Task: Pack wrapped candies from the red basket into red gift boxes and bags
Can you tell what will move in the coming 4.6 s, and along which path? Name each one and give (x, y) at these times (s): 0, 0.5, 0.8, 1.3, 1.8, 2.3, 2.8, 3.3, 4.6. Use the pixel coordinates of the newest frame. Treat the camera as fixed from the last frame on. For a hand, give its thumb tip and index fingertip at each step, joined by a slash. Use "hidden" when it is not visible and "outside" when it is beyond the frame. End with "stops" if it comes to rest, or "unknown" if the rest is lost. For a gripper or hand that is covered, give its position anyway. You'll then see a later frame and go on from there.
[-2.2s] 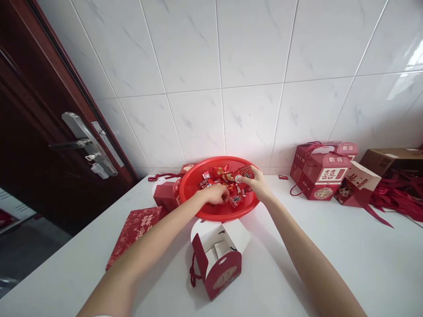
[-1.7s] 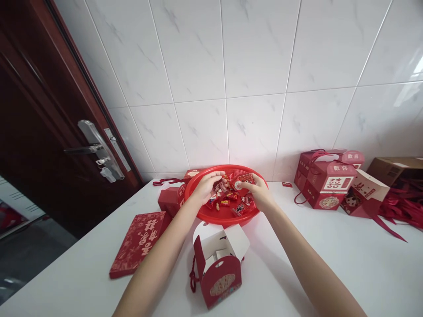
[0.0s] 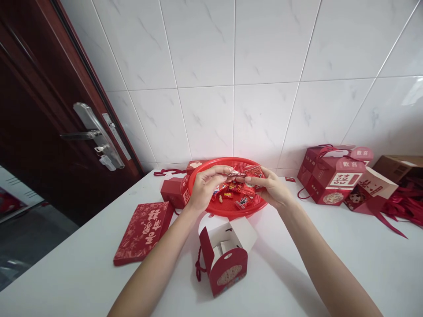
bunch of red snack packets: (254, 174) (256, 172) (257, 170) (257, 171) (258, 170) (259, 170) (260, 170) (258, 171) (234, 206)
pink and white candy packet: (235, 175) (237, 178) (236, 178) (236, 180) (234, 183) (236, 184) (239, 180) (235, 180) (220, 254)
left hand: (229, 175)/(232, 172) (238, 185)/(237, 177) (242, 188)/(237, 170) (240, 189)/(238, 171) (244, 189)/(237, 170) (243, 190)/(241, 179) (241, 186)/(238, 178) (239, 181)/(233, 174) (210, 234)/(213, 235)
right hand: (244, 178)/(244, 171) (246, 174)/(249, 171) (246, 176)/(250, 170) (246, 179)/(249, 170) (245, 179)/(249, 172) (246, 182)/(250, 172) (246, 182)/(250, 169) (242, 180)/(247, 172) (234, 223)/(236, 216)

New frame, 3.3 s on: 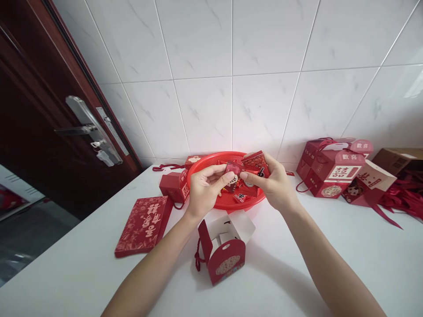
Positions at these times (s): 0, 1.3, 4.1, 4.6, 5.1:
bunch of red snack packets: (255, 164) (231, 199) (232, 242) (230, 242) hidden
pink and white candy packet: (233, 173) (218, 246) hidden hidden hidden
left hand: (236, 174)/(231, 167) (208, 227)/(211, 227) unknown
right hand: (239, 173)/(245, 165) (231, 216)/(233, 209) (243, 228)/(240, 234) (247, 223)/(252, 225) (250, 242)/(247, 245)

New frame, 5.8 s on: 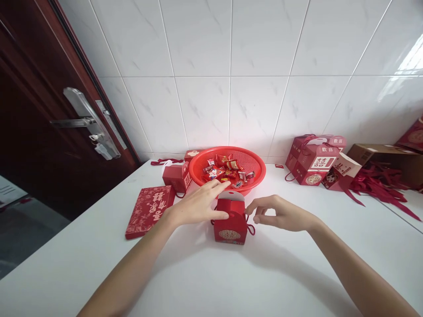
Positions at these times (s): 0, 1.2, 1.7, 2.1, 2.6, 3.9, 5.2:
small red gift box with cord handle: (231, 222) (238, 224) (259, 222) (268, 215) (280, 212) (314, 185) (319, 185)
left hand: (230, 215)/(231, 185) (236, 217)/(235, 208) (260, 202)/(261, 189) (298, 191)/(297, 174) (282, 209)/(274, 182) (256, 206)/(257, 193) (174, 198)/(155, 185)
right hand: (254, 218)/(248, 219) (256, 205)/(256, 204) (264, 197)/(262, 195) (269, 191)/(276, 195) (272, 185)/(283, 190) (325, 167)/(324, 168) (320, 160)/(321, 159)

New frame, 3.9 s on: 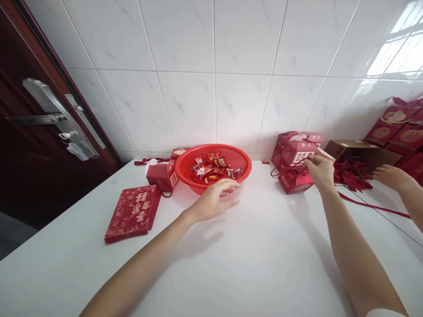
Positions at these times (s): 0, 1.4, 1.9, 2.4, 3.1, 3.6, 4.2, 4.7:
red floral paper gift bag: (133, 212) (139, 213) (177, 220) (233, 231) (225, 214) stops
left hand: (240, 200)/(241, 188) (158, 198)/(138, 185) unknown
right hand: (304, 161)/(303, 163) (298, 155)/(300, 155) (225, 218)/(217, 188) (234, 206)/(231, 213) (232, 190)/(245, 197) (236, 158)/(240, 169) (227, 164)/(228, 166) (227, 163)/(227, 162)

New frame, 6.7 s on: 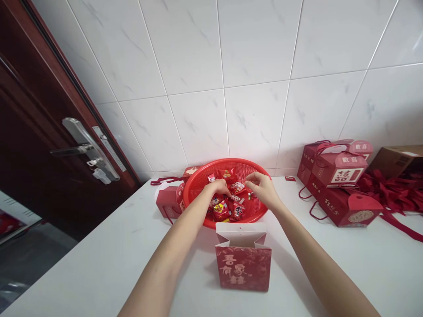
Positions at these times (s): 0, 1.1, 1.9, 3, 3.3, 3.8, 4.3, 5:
handful of small wrapped candies: (249, 182) (250, 174) (252, 173) (251, 174) (251, 173) (247, 173) (246, 175) (251, 173)
left hand: (232, 199)/(226, 193) (243, 177)/(248, 188) (227, 200)/(224, 199) (236, 190)/(231, 188) (232, 184)/(233, 183) (228, 175)/(230, 176) (238, 181)/(235, 168) (227, 177)/(228, 172)
right hand: (247, 182)/(246, 182) (250, 176)/(251, 174) (251, 178)/(256, 174) (250, 180)/(251, 177) (250, 174)/(252, 177) (245, 174)/(248, 179) (245, 178)/(246, 181) (248, 174)/(248, 176)

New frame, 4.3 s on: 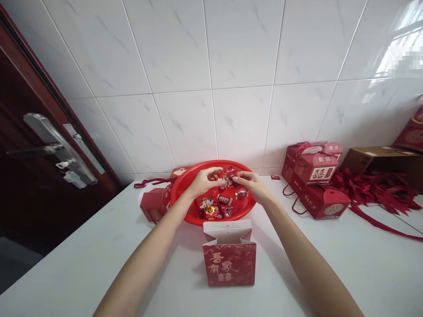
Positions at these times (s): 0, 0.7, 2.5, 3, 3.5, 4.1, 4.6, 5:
handful of small wrapped candies: (234, 175) (239, 173) (241, 168) (235, 172) (234, 178) stops
left hand: (226, 182)/(224, 169) (216, 178)/(216, 173) unknown
right hand: (232, 178)/(233, 181) (235, 174)/(235, 176) (242, 166)/(243, 170) (237, 167)/(239, 172) (226, 172)/(226, 180) (221, 178)/(229, 186) (223, 179)/(227, 185) (222, 181)/(224, 185)

